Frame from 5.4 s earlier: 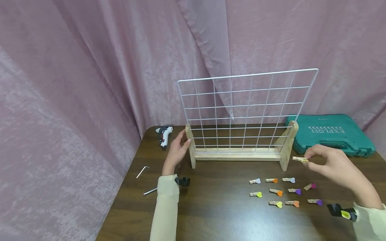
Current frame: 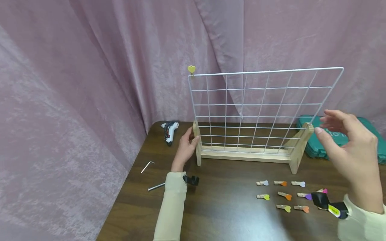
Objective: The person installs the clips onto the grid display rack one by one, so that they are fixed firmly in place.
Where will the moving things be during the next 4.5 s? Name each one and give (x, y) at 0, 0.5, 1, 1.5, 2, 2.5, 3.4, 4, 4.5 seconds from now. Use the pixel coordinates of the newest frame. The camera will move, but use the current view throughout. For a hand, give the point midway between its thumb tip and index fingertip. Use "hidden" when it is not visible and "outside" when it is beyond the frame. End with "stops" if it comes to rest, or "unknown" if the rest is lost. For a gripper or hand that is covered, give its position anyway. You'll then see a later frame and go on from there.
pink heart wooden clip: (323, 191) (323, 191) (323, 191) (321, 191) (322, 194) (321, 192) (309, 165) (280, 149) (251, 123)
right hand: (318, 120) (318, 159) (324, 181) (319, 191) (317, 191) (318, 193) (308, 164) (279, 148) (251, 123)

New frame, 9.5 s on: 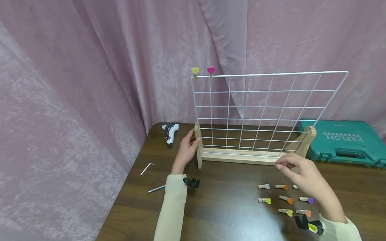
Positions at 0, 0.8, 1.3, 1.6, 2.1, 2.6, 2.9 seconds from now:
white heart wooden clip: (264, 186) (264, 186) (264, 187) (263, 186) (257, 180) (252, 175) (249, 164)
right hand: (273, 165) (263, 186) (264, 188) (265, 189) (257, 178) (253, 175) (252, 164)

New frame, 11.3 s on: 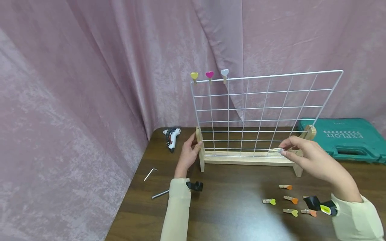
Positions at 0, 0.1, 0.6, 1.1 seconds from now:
white heart wooden clip: (276, 151) (272, 145) (263, 124) (255, 95)
right hand: (277, 151) (274, 146) (265, 122) (260, 94)

